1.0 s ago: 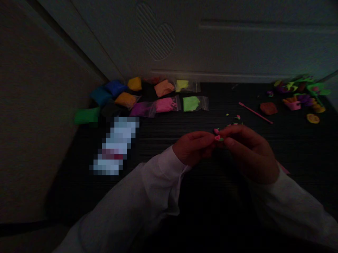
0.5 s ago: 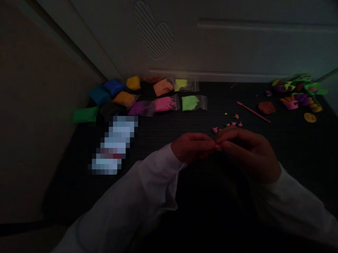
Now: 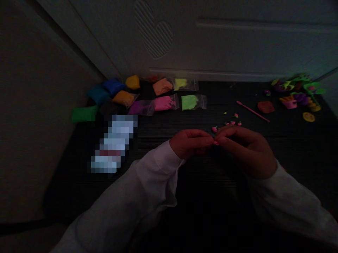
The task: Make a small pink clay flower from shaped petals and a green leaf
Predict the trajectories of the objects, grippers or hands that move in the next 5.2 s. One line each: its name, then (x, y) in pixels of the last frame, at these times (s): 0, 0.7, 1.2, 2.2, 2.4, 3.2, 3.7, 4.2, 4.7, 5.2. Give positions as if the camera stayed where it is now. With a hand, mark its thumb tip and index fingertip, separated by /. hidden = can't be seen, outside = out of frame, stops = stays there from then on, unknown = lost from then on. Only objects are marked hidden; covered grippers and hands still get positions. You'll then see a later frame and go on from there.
small pink clay flower with green leaf: (216, 143) (215, 141) (215, 142) (213, 136) (214, 137) (252, 120) (247, 123) (242, 123) hidden hidden
left hand: (215, 141)/(213, 143) (214, 139)/(212, 141) (214, 142)/(212, 141) (210, 136)/(211, 137) (211, 137)/(211, 138) (200, 126)/(209, 130) stops
right hand: (218, 141)/(217, 141) (217, 139)/(215, 139) (218, 141)/(215, 140) (215, 146)/(215, 132) (213, 147)/(214, 134) (252, 123)/(252, 120) (247, 127)/(247, 124) (248, 127)/(247, 122) (248, 128)/(240, 123) (241, 129)/(235, 117)

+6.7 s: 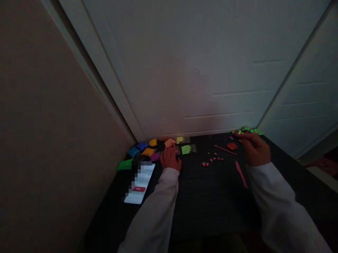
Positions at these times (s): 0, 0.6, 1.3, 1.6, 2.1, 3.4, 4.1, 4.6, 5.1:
clear bag of pink clay: (172, 152) (172, 152) (172, 152) (172, 152) (172, 152) (176, 158) (177, 159) (179, 160) (180, 162)
left hand: (180, 160)/(176, 146) (190, 157)/(189, 147) (190, 157)/(188, 146) (182, 160)/(177, 149) (177, 163)/(173, 151) (178, 165)/(175, 158) (179, 165)/(175, 155) (179, 165)/(176, 151) (181, 167)/(177, 158)
right hand: (244, 139)/(238, 135) (236, 141)/(232, 137) (230, 143)/(227, 137) (214, 153)/(211, 147) (198, 174)/(195, 171) (222, 162)/(221, 160) (221, 164)/(220, 163) (207, 175)/(206, 168) unknown

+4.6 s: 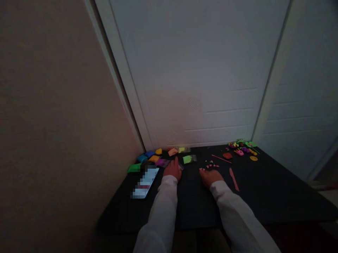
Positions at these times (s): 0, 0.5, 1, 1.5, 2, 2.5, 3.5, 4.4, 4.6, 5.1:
clear bag of pink clay: (179, 166) (180, 167) (181, 173) (181, 167) (184, 161) (187, 157) (182, 161) stops
left hand: (179, 170)/(177, 157) (181, 172)/(177, 164) (181, 174)/(180, 175) (183, 169)/(183, 167) (182, 167)/(178, 156) (189, 168)/(187, 167) (185, 168)/(186, 171) (182, 168)/(181, 160) stops

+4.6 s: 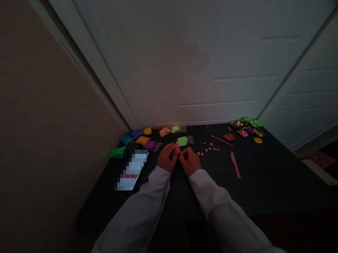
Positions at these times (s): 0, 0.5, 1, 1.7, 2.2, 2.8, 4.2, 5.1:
left hand: (176, 153)/(177, 145) (177, 155)/(178, 146) (177, 155)/(175, 142) (171, 147)/(166, 139) (175, 149)/(174, 148) (174, 148)/(172, 147) (176, 150)/(176, 150) (177, 150)/(177, 150)
right hand: (181, 155)/(182, 156) (182, 155)/(184, 155) (181, 155)/(183, 153) (183, 152)/(184, 151) (185, 150)/(188, 148) (180, 154)/(179, 150) stops

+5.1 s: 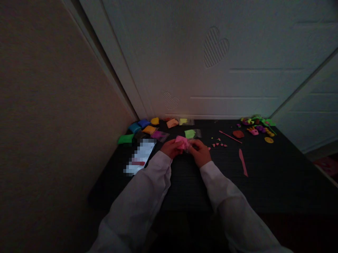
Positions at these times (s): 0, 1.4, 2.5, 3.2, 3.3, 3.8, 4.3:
clear bag of pink clay: (182, 143) (181, 142) (173, 137) stops
left hand: (184, 142)/(183, 142) (184, 142)/(182, 142) (173, 136)/(171, 137) stops
right hand: (188, 147)/(186, 143) (188, 148)/(186, 144) (193, 143)/(192, 140) (200, 142)/(201, 143) (200, 141)/(201, 142) (195, 142)/(196, 139) (195, 142)/(194, 140)

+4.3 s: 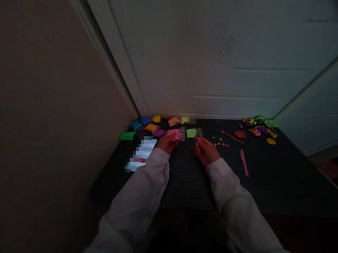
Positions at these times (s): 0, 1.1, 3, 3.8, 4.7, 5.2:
clear bag of pink clay: (176, 134) (178, 135) (187, 141) (185, 138) stops
tiny pink clay ball: (196, 139) hidden (187, 154) stops
left hand: (175, 134)/(174, 135) (179, 134)/(177, 135) (189, 142)/(188, 141) (188, 140)/(187, 138) stops
right hand: (198, 140)/(197, 138) (187, 155)/(186, 154) (195, 141)/(194, 145) (191, 145)/(195, 146) (191, 144)/(195, 145) (194, 141)/(192, 142)

